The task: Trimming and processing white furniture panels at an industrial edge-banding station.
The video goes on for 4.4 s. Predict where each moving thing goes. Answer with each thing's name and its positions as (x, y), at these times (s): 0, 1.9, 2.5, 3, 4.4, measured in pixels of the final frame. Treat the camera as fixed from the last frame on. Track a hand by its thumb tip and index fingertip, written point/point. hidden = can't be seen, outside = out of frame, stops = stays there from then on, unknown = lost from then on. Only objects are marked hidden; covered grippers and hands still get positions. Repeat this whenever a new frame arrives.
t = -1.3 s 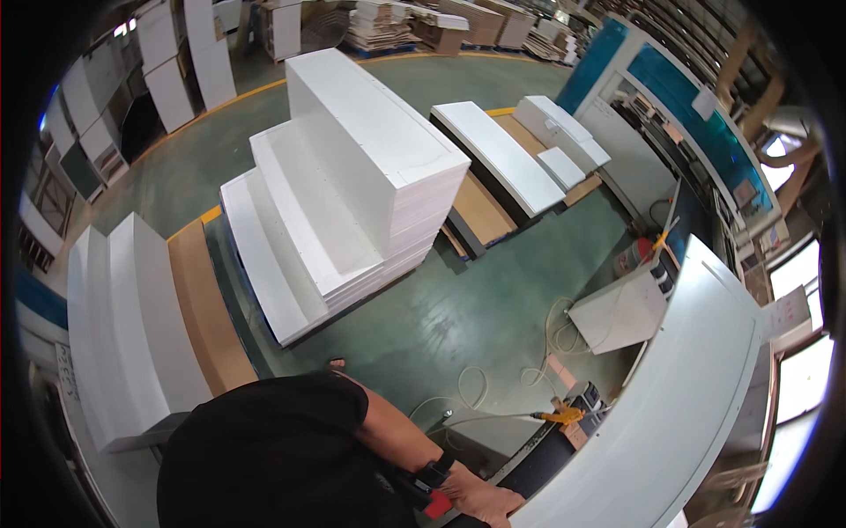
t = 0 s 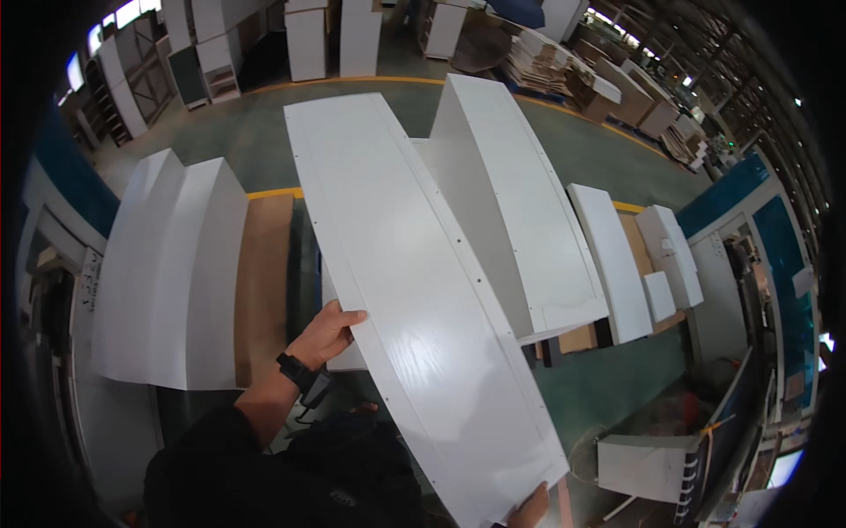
long white door panel: (416, 297) (409, 275) (406, 276) (415, 276) (402, 244)
left hand: (366, 317)/(375, 298) (388, 264)/(375, 273) (385, 270)/(371, 278) (396, 335)/(391, 348) (372, 377)/(367, 380)
right hand: (540, 486)/(536, 485) (454, 365)/(438, 382) (448, 367)/(442, 382) (453, 369)/(445, 385) (473, 458)/(465, 458)

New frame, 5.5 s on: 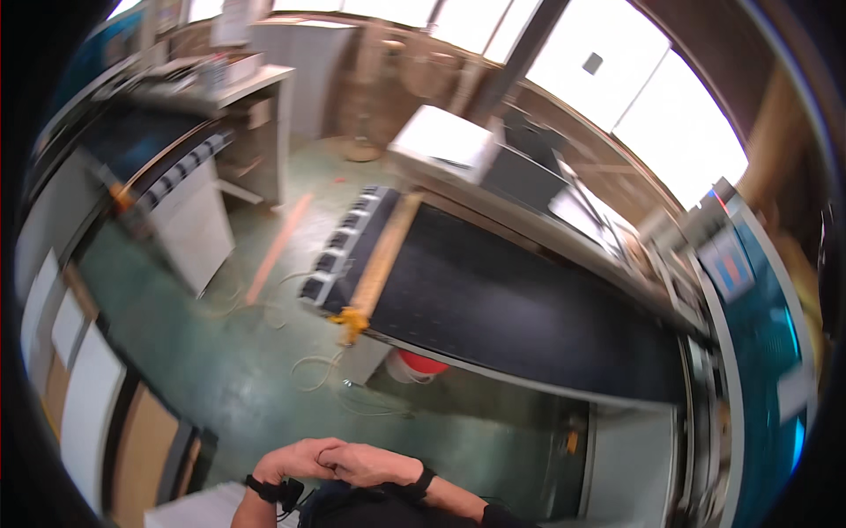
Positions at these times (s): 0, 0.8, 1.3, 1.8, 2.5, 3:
left hand: (338, 476)/(350, 452) (468, 428)/(478, 415) (465, 366)/(475, 353) (465, 369)/(478, 361) (451, 349)/(457, 342) (434, 341)/(436, 336)
right hand: (333, 476)/(332, 468) (492, 438)/(490, 433) (534, 357)/(528, 367) (544, 350)/(539, 363) (542, 357)/(540, 371) (543, 358)/(540, 372)

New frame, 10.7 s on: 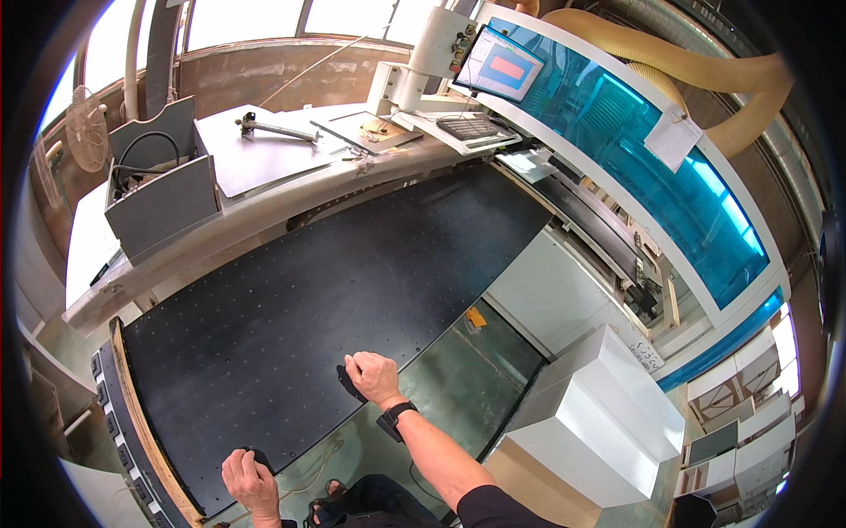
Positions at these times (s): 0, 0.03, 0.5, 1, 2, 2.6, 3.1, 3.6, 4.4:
long white door panel: (527, 165) (527, 165) (527, 165) (527, 165) (527, 165) (437, 191) (458, 215) (389, 305) (149, 476)
left hand: (250, 464)/(250, 457) (250, 464)/(250, 457) (249, 464)/(249, 457) (250, 463)/(250, 456) (253, 464)/(251, 456) (245, 469)/(242, 462) (309, 459)/(312, 455) (303, 491)/(305, 477) (214, 501)/(215, 489)
right hand: (348, 357)/(360, 368) (348, 357)/(360, 368) (347, 356)/(361, 369) (348, 356)/(361, 369) (351, 356)/(364, 367) (376, 260)/(384, 243) (380, 329)/(386, 306) (411, 406)/(410, 414) (297, 426)/(293, 431)

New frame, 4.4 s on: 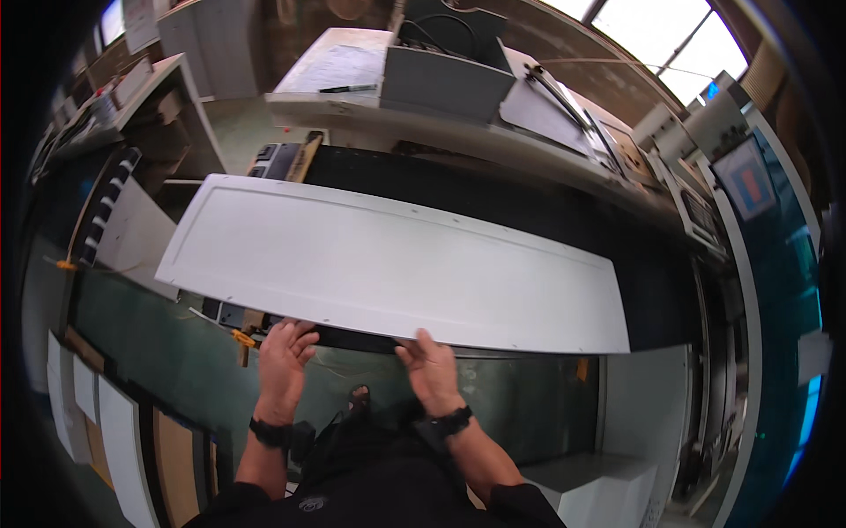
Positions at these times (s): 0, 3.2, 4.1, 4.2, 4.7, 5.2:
long white door panel: (397, 271) (577, 291) stops
long white door panel: hidden (636, 520) (686, 360) (685, 344) (682, 312) (665, 285)
left hand: (288, 325)/(298, 318) (643, 464)/(639, 462) (614, 336)/(608, 332) (613, 326)/(607, 323) (623, 321)/(622, 316) (652, 345)/(656, 339)
right hand: (422, 331)/(414, 331) outside (677, 395)/(675, 390) (678, 375)/(676, 370) (678, 353)/(678, 346) (667, 322)/(668, 304)

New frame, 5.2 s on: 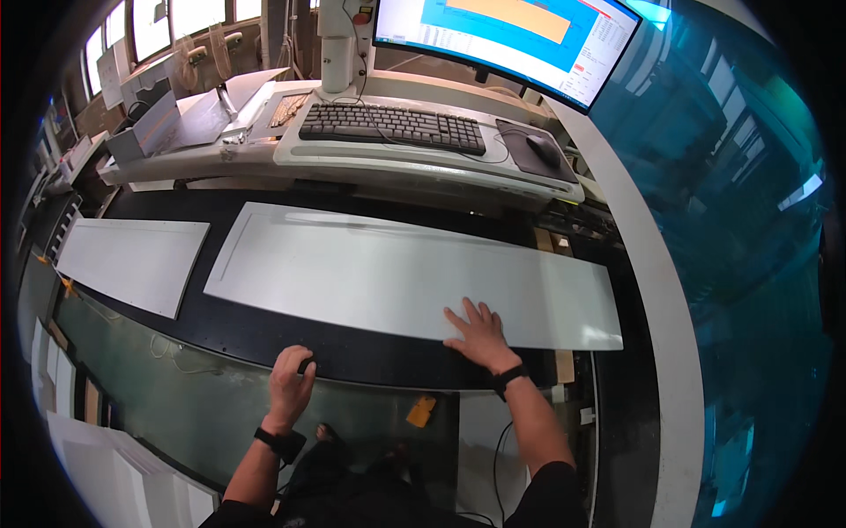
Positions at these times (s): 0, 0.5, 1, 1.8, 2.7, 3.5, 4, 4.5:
long white door panel: (412, 275) (422, 245) (435, 252) (425, 256) (421, 244) (355, 217) (355, 217) hidden
left hand: (310, 365)/(307, 355) (312, 341)/(306, 331) (308, 346)/(305, 338) (309, 348)/(307, 339) (325, 349)/(321, 341) (218, 428)/(219, 418) (128, 463)/(127, 462) (99, 390)/(99, 387)
right hand: (447, 344)/(448, 311) (454, 294)/(453, 267) (487, 303)/(487, 276) (491, 303)/(489, 276) (511, 305)/(505, 276) (182, 427)/(174, 420) (147, 414)/(144, 407) (106, 337)/(103, 333)

